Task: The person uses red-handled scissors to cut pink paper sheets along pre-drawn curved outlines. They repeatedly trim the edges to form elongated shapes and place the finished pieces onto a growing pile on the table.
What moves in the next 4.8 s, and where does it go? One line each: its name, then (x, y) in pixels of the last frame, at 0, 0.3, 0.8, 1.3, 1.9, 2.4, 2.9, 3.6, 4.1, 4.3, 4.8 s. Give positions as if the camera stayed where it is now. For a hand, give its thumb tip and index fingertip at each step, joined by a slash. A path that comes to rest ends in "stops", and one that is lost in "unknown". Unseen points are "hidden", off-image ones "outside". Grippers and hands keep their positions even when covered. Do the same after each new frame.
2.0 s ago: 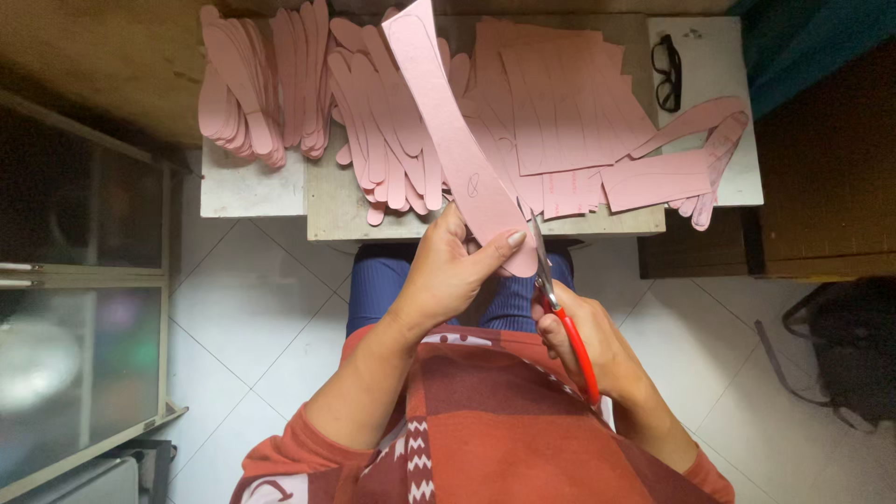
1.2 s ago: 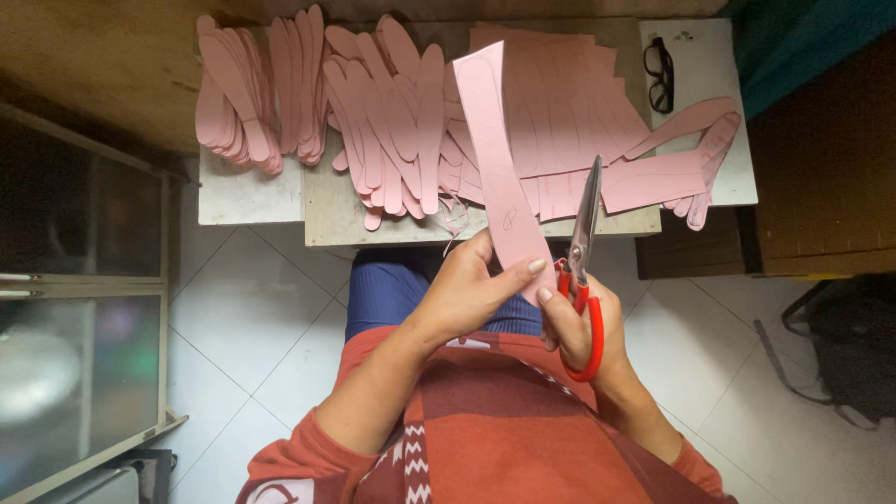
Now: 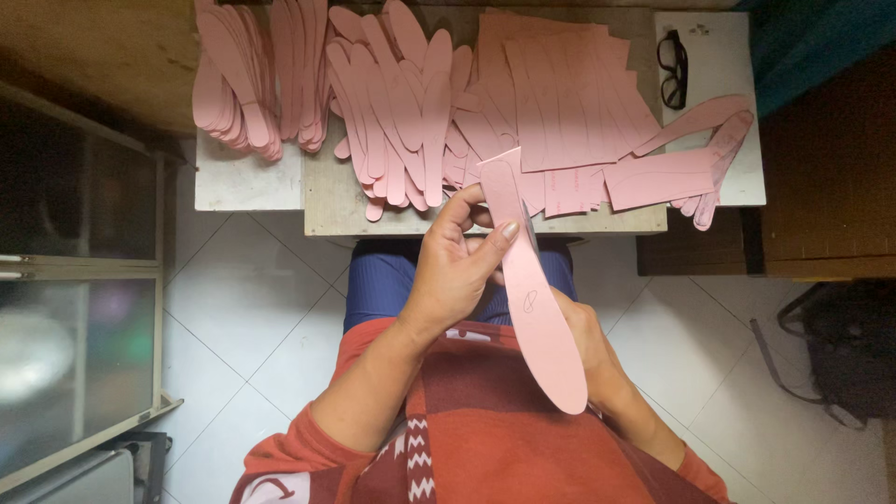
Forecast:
red-handled scissors: (535, 249) (535, 244) (547, 247) (541, 238) (556, 268) (564, 259) (566, 247) (567, 246) (562, 250) (561, 259) (569, 278)
pink insole-shaped paper marked 8: (532, 287) (535, 285) (551, 310) (550, 309) (546, 319) (551, 314) (511, 304) (508, 302) (481, 296) (459, 296) (439, 293)
left hand: (512, 229)/(505, 192) (508, 223)/(502, 186) (527, 236)/(518, 186) (526, 233)/(515, 185) (537, 219)/(532, 203) (545, 212)/(535, 196) (548, 206)/(538, 187) (549, 203)/(542, 185) (541, 207)/(541, 188) (531, 218)/(533, 195) (509, 221)/(521, 209)
right hand: (520, 326)/(510, 283) (531, 319)/(531, 312) (527, 300)/(516, 254) (531, 308)/(516, 271) (527, 296)/(530, 245) (543, 273)/(533, 246) (561, 273)/(528, 228) (564, 269)/(529, 245) (565, 270)/(533, 271) (566, 284)/(543, 284) (570, 297)/(569, 317)

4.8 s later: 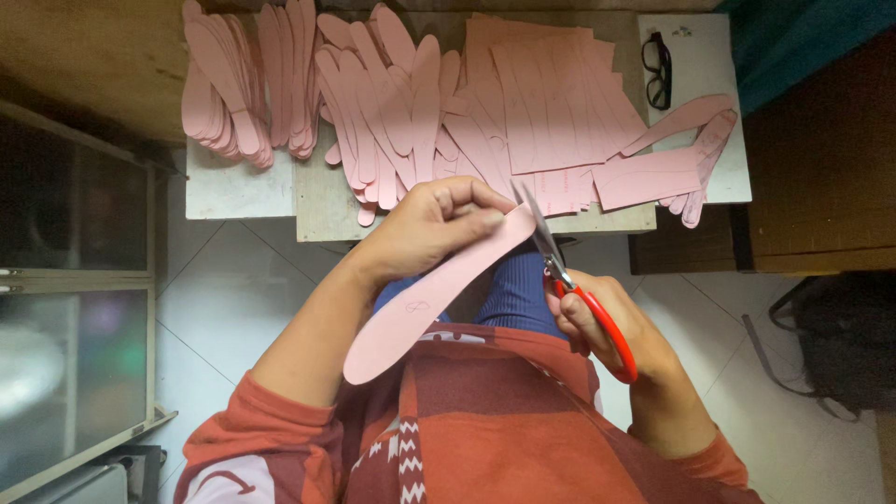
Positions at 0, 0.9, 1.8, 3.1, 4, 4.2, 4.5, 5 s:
red-handled scissors: (560, 277) (563, 250) (548, 268) (543, 280) (546, 282) (543, 278) stops
pink insole-shaped paper marked 8: (431, 295) (425, 226) (415, 142) (453, 115) (482, 140) (477, 139) (473, 142) (490, 161)
left hand: (499, 222)/(511, 210) (529, 211)/(541, 227) (502, 205)/(501, 194) (505, 222)/(495, 172) (515, 227)/(499, 178) (511, 223)/(494, 177) (510, 224)/(492, 178) (507, 238)/(491, 182)
right hand: (562, 295)/(561, 316) (572, 280)/(513, 252) (552, 290)/(538, 303) (533, 294)/(545, 317) (538, 300)/(513, 275) (531, 293)/(534, 307) (529, 281)/(537, 306) (534, 278)/(516, 281)

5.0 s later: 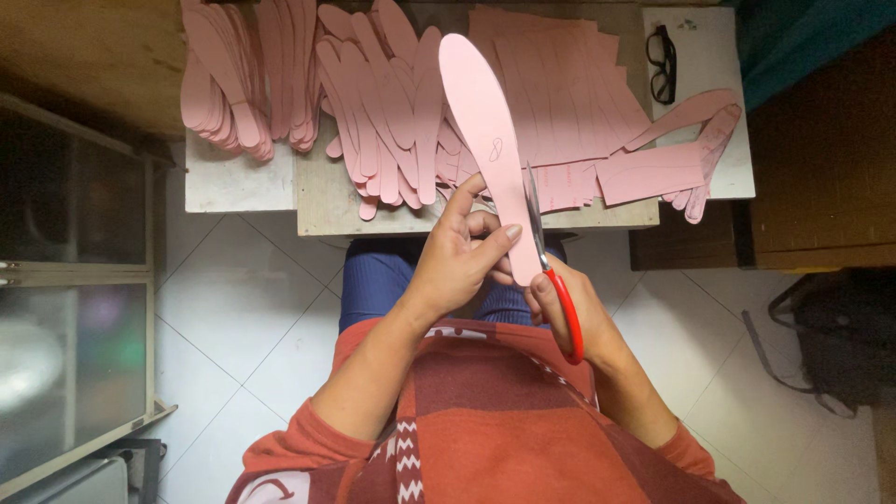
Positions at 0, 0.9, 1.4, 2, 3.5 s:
red-handled scissors: (546, 266) (527, 261) (530, 273) (530, 272) (536, 229)
left hand: (511, 232)/(495, 176) outside outside outside (616, 363)/(592, 344)
right hand: (538, 273)/(519, 276) (533, 279)/(515, 299) (531, 285)/(516, 304) (532, 284)/(517, 302) (513, 239)/(536, 250)

